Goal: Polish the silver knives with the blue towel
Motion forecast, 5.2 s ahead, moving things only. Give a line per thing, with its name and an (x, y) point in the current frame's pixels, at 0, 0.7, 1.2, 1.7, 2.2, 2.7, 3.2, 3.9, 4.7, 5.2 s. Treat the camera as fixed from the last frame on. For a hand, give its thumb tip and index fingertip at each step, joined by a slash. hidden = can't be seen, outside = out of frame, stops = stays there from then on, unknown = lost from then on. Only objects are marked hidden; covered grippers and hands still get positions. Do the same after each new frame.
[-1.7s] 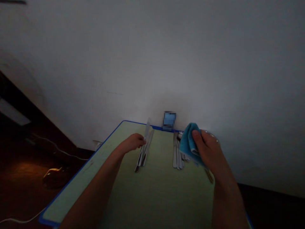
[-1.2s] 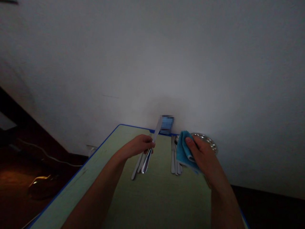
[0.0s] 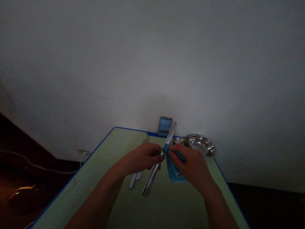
blue towel: (175, 163) (179, 161) (182, 159) (184, 158) (186, 156) (186, 156) (174, 166) (175, 163) (183, 157) (185, 154)
silver table knife: (161, 156) (162, 160) (161, 164) (159, 166) (157, 168) (155, 163) (155, 162) (157, 165) (154, 168) (153, 159)
left hand: (165, 158)/(161, 163) (166, 161)/(159, 168) (163, 165)/(158, 171) (161, 169)/(155, 174) (158, 171)/(154, 178) (159, 165)/(154, 170) (160, 162)/(154, 166) (160, 167)/(153, 172) (157, 171)/(152, 178) (158, 162)/(152, 168)
right hand: (172, 153)/(168, 151) (177, 148)/(174, 148) (179, 147)/(178, 147) (182, 144)/(181, 144) (184, 144)/(183, 143) (185, 143)/(184, 143) (169, 156)/(166, 154) (171, 152)/(168, 151) (180, 145)/(179, 144) (185, 141)/(184, 138)

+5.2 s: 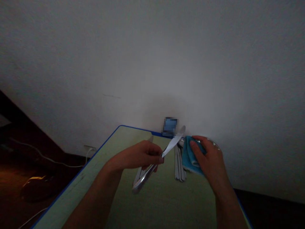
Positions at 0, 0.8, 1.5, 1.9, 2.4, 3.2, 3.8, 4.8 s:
blue towel: (192, 155) (186, 166) (188, 163) (192, 160) (194, 159) (194, 149) (182, 157) (184, 146)
silver table knife: (160, 158) (167, 156) (166, 159) (165, 161) (163, 163) (165, 157) (174, 147) (174, 152)
left hand: (165, 161)/(159, 167) (172, 160)/(165, 166) (169, 163)/(164, 169) (167, 166)/(162, 172) (164, 170)/(158, 175) (168, 163)/(166, 166) (180, 152)/(176, 157) (178, 157)/(176, 162)
right hand: (192, 142)/(191, 138) (181, 148)/(177, 145) (186, 146)/(182, 140) (189, 144)/(186, 140) (193, 143)/(190, 138) (200, 139)/(197, 134) (188, 142)/(182, 141) (187, 149)/(188, 140)

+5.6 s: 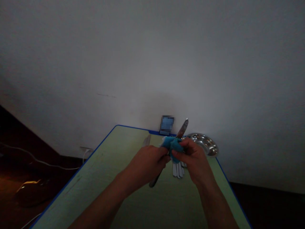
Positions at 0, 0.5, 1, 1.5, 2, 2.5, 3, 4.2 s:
blue towel: (174, 147) (177, 145) (179, 145) (183, 143) (186, 141) (179, 141) (170, 150) (169, 148)
silver table knife: (169, 153) (170, 155) (169, 158) (166, 162) (162, 163) (158, 147) (164, 144) (168, 141)
left hand: (168, 158)/(166, 163) (169, 160)/(167, 165) (167, 163)/(165, 167) (166, 166)/(163, 170) (161, 167)/(157, 172) (160, 152)/(163, 149) (166, 151)/(169, 138) (169, 144)/(171, 142)
right hand: (172, 152)/(178, 149) (177, 147)/(185, 147) (180, 146)/(189, 144) (185, 143)/(193, 142) (189, 141)/(196, 141) (185, 141)/(188, 139) (171, 153)/(170, 146) (168, 155)/(168, 150)

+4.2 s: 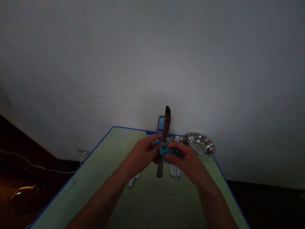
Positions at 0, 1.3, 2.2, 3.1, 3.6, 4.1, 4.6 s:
blue towel: (165, 149) (161, 155) (156, 158) (149, 163) (145, 165) (143, 168) (142, 170)
silver table knife: (164, 142) (159, 138) (155, 139) (153, 142) (150, 143) (148, 143) (147, 143)
left hand: (165, 145)/(167, 142) (159, 141)/(161, 139) (154, 144)/(154, 145) (148, 146)/(151, 143) (150, 142)/(151, 140) (149, 138)/(149, 140) (148, 136)/(149, 140)
right hand: (164, 156)/(163, 151) (162, 152)/(161, 147) (165, 146)/(160, 146) (150, 147)/(150, 144) (145, 148)/(145, 149) (143, 150)/(144, 154) (142, 153)/(143, 159)

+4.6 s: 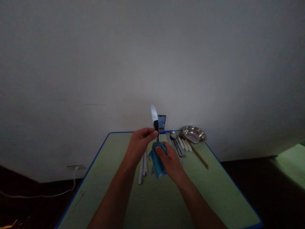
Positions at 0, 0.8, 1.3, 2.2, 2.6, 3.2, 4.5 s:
blue towel: (158, 160) (158, 164) (160, 168) (162, 173) (165, 174) (179, 168) (186, 170)
silver table knife: (158, 138) (156, 136) (156, 136) (154, 134) (150, 131) (163, 136) (181, 141)
left hand: (159, 132)/(158, 135) (157, 131)/(156, 133) (157, 130)/(155, 132) (156, 129)/(153, 131) (148, 126)/(145, 128) (158, 132)/(155, 134) (176, 142)/(175, 143)
right hand: (156, 146)/(156, 151) (156, 152)/(156, 156) (157, 155)/(157, 158) (159, 159)/(159, 162) (163, 161)/(163, 166) (180, 150)/(174, 154) (188, 156)/(180, 157)

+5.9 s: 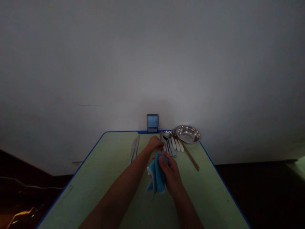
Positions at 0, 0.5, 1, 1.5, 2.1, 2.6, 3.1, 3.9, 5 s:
blue towel: (157, 174) (156, 175) (155, 176) (155, 177) (154, 177) (154, 177) (152, 177) (151, 174) (143, 149)
silver table knife: (132, 155) (132, 155) (132, 155) (132, 155) (129, 161) (128, 160) (126, 160) (133, 148) (125, 144)
right hand: (159, 157)/(154, 158) (159, 158)/(154, 159) (157, 159)/(153, 161) (157, 160)/(153, 161) (157, 159)/(153, 161) (157, 159)/(152, 161) (155, 160)/(152, 161) (156, 155)/(153, 154) (144, 138)/(146, 133)

